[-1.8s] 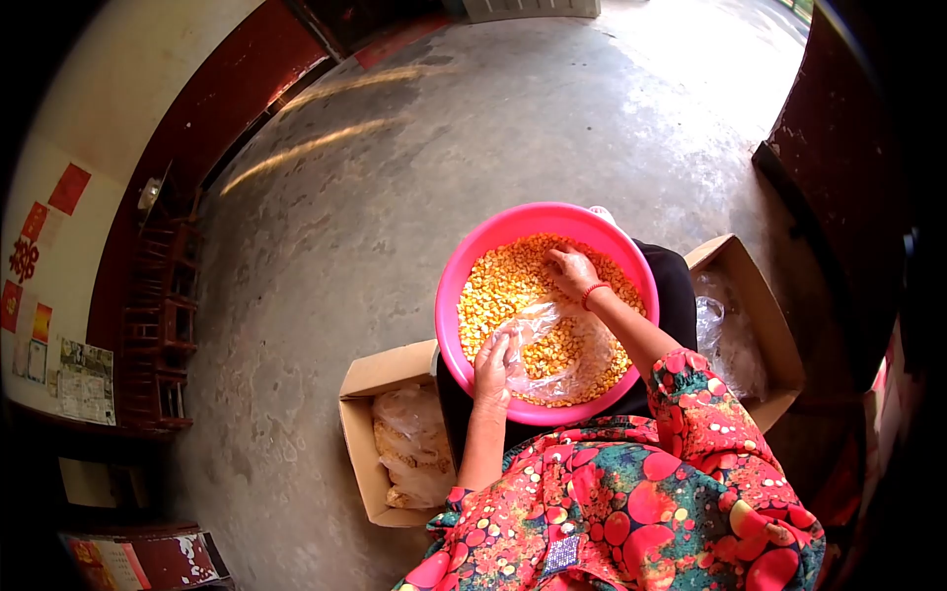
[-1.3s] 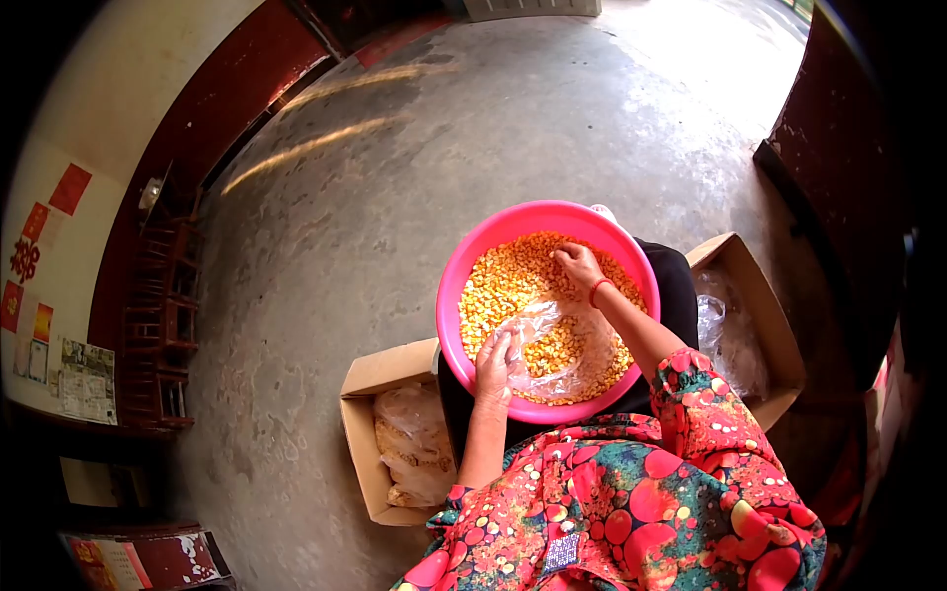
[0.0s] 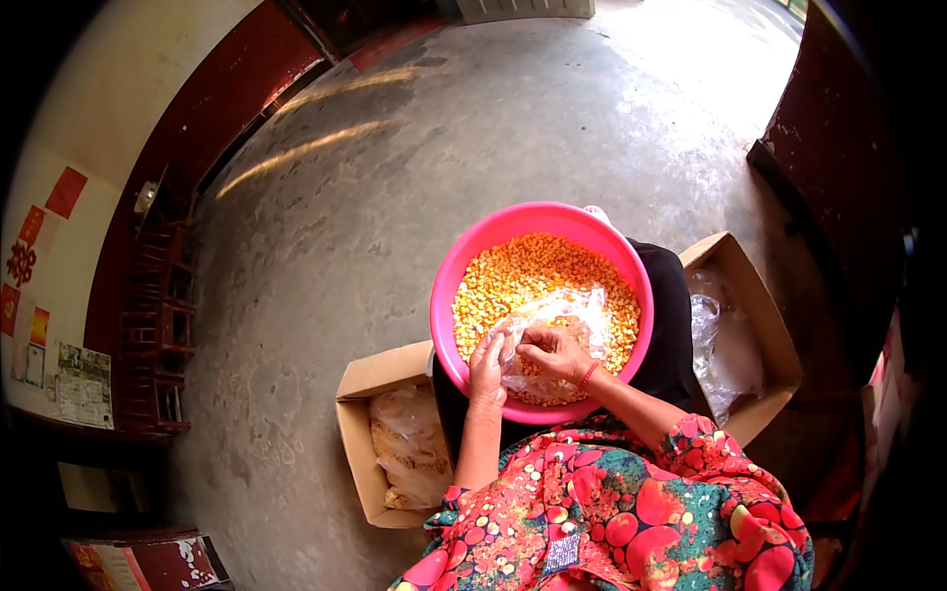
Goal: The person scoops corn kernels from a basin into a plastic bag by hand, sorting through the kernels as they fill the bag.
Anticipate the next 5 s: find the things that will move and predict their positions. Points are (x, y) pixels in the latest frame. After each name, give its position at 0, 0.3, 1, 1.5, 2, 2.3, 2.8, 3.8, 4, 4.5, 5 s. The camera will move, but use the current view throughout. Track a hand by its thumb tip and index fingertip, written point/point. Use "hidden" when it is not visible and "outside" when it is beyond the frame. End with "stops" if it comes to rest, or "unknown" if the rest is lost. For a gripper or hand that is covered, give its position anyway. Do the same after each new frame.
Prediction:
clear plastic bag with corn kernels: (555, 337) (553, 337) (551, 350) (551, 351) (551, 347) (549, 336) (550, 342) (536, 339) (528, 336) (546, 341) (547, 339)
left hand: (500, 337)/(503, 330) (500, 337)/(504, 331) (502, 336)/(506, 333) (500, 336)/(507, 333) (492, 335)/(500, 327) (490, 335)/(498, 328) (489, 334)/(498, 328) (461, 324)/(470, 318) (439, 325)/(449, 319) (481, 340)/(496, 339) (505, 340)/(514, 340)
right hand: (521, 348)/(528, 357) (525, 335)/(534, 348) (528, 269)/(537, 264) (543, 246)/(537, 253) (529, 311)/(526, 319) (518, 361)/(516, 359) (590, 281)/(594, 272) (563, 278)/(565, 275) (584, 254)/(580, 253) (584, 270)/(588, 272) (553, 292)/(552, 280)

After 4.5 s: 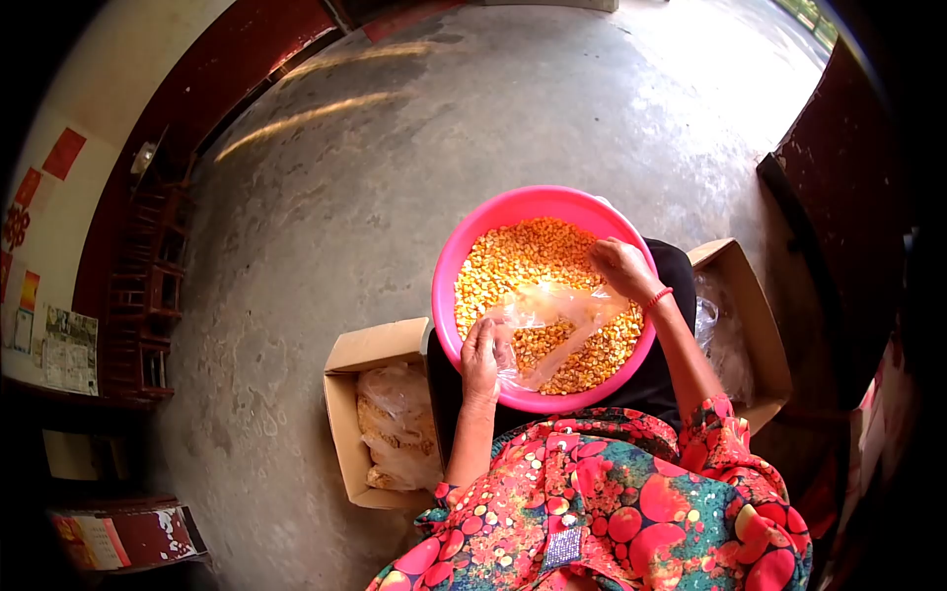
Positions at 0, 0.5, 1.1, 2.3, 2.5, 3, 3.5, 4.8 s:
clear plastic bag with corn kernels: (552, 328) (554, 326) (550, 335) (532, 318) (545, 316) (561, 320) (549, 326) (551, 324)
left hand: (486, 321)/(501, 321) (510, 324)/(519, 324) (496, 327)/(497, 310) (477, 313)/(488, 300) (489, 317)/(500, 306) (514, 322)/(531, 321) (502, 319)/(515, 318) (499, 320)/(510, 315)
right hand: (596, 259)/(600, 261) (559, 279)/(560, 266) (580, 230)/(576, 241) (546, 291)/(536, 281) (577, 285)/(569, 268) (580, 241)/(576, 239) (573, 269)/(568, 260) (602, 220)/(601, 238)

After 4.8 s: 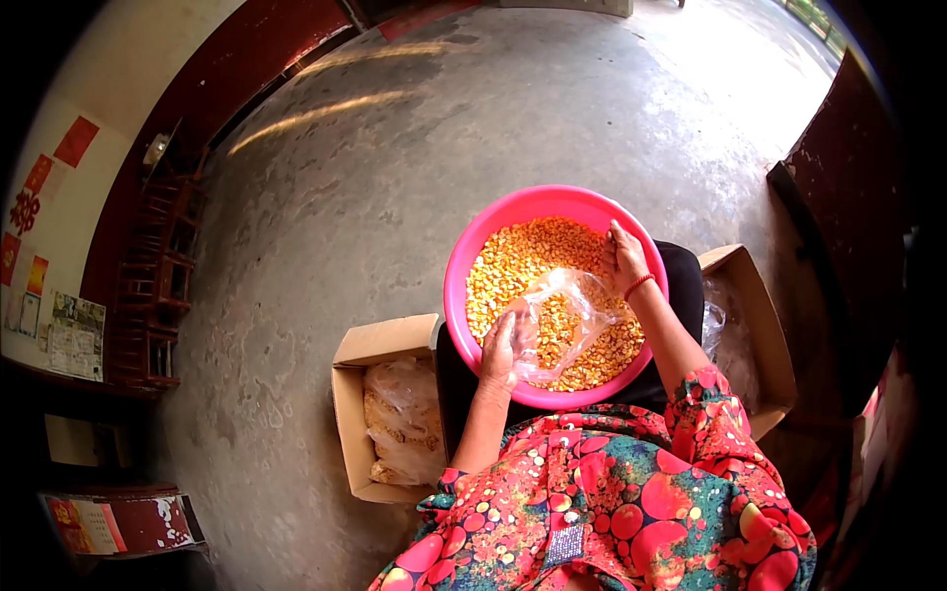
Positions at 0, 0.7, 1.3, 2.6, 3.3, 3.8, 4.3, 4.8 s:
right hand: (613, 221)/(612, 238) (548, 289)/(549, 310) (543, 290)/(550, 315) (602, 222)/(595, 236) (537, 305)/(530, 319) (571, 232)/(574, 248) (578, 268)/(581, 266) (606, 228)/(601, 237)

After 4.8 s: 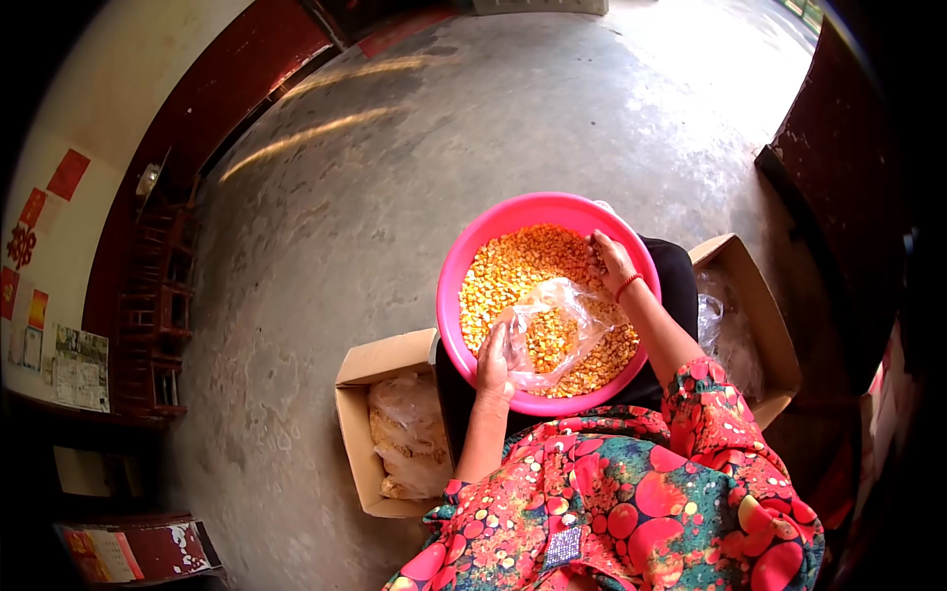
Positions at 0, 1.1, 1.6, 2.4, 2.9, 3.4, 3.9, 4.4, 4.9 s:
clear plastic bag with corn kernels: (552, 332) (560, 321) (556, 337) (553, 337) (551, 332) (563, 323) (547, 330) (539, 324) (531, 305)
left hand: (498, 324)/(509, 319) (490, 326)/(505, 316) (502, 326)/(512, 318) (503, 327)/(512, 318) (499, 325)/(511, 319) (492, 324)/(505, 311) (490, 326)/(505, 318) (460, 313)/(477, 309) (462, 320)/(462, 312)
right hand: (593, 232)/(589, 241) (526, 319)/(520, 329) (538, 296)/(531, 302) (558, 275)/(559, 271) (574, 236)/(570, 249) (524, 311)/(519, 325) (597, 296)/(592, 268) (600, 245)/(589, 244) (599, 273)/(588, 273)

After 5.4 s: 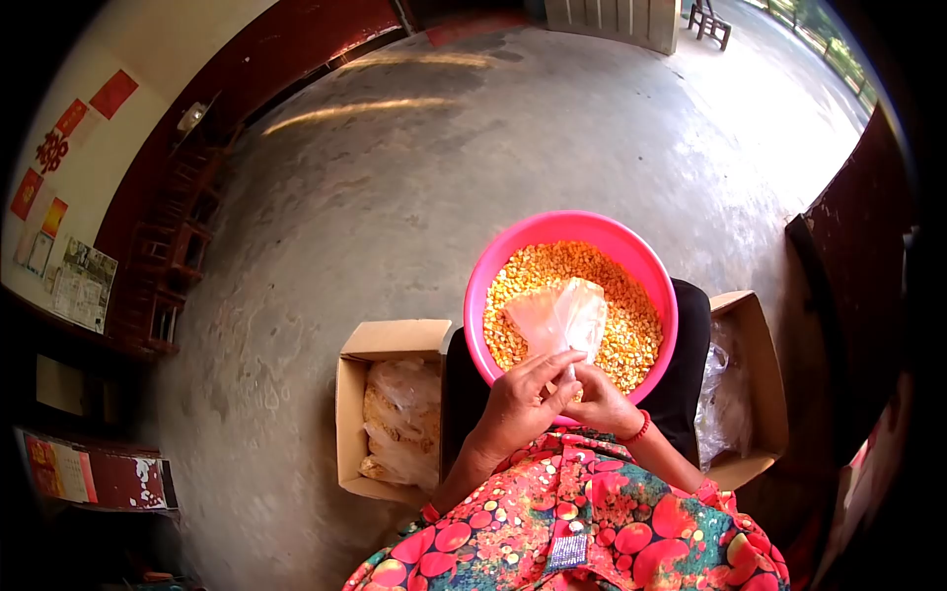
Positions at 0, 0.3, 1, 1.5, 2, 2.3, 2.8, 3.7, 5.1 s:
clear plastic bag with corn kernels: (561, 321) (563, 320) (563, 339) (576, 364) (576, 359) (584, 369) (544, 393) (547, 361) (527, 382)
left hand: (573, 382)/(577, 354) (542, 371)/(522, 307) (555, 341)/(558, 328) (577, 353)/(587, 329) (584, 358)/(571, 304) (571, 342)/(578, 312) (559, 358)/(577, 341) (541, 341)/(568, 351) (512, 379)/(510, 373)
right hand: (553, 402)/(547, 380) (575, 377)/(575, 375) (615, 336)/(624, 291) (543, 373)/(545, 331) (578, 357)/(577, 335) (575, 349)/(571, 334) (557, 383)/(548, 362) (585, 337)/(574, 334) (587, 348)/(562, 332)

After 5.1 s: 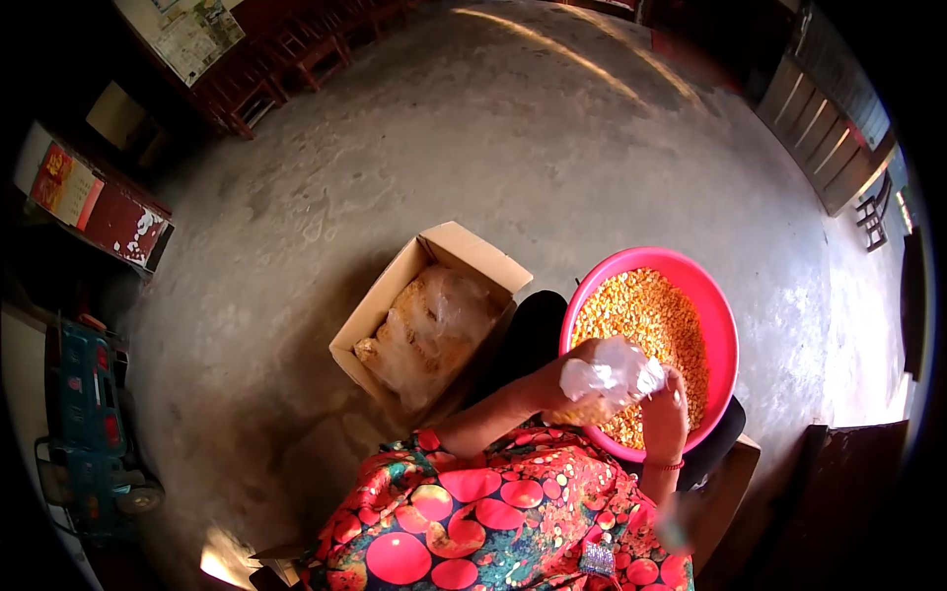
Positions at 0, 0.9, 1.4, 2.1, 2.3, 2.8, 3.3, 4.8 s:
clear plastic bag with corn kernels: (604, 384) (473, 318) (476, 320) (448, 326) (466, 318) hidden hidden hidden
empty clear plastic bag: (694, 480) (694, 480) (694, 480) (694, 480) (694, 480) (693, 473) (804, 452) (674, 367)
left hand: (608, 374)/(608, 368) (491, 300)/(491, 305) (481, 299)/(486, 296) (442, 352)/(439, 326) (449, 323)/(443, 295) (532, 303)/(534, 272) (663, 382)/(672, 350) (627, 330)/(628, 290)
right hand: (678, 394)/(663, 366) (685, 405)/(679, 395) (665, 415)/(661, 406) (736, 471)/(735, 464) (705, 474)/(708, 468) (687, 467)/(687, 471) (763, 468)/(783, 452) (705, 389)/(695, 378)

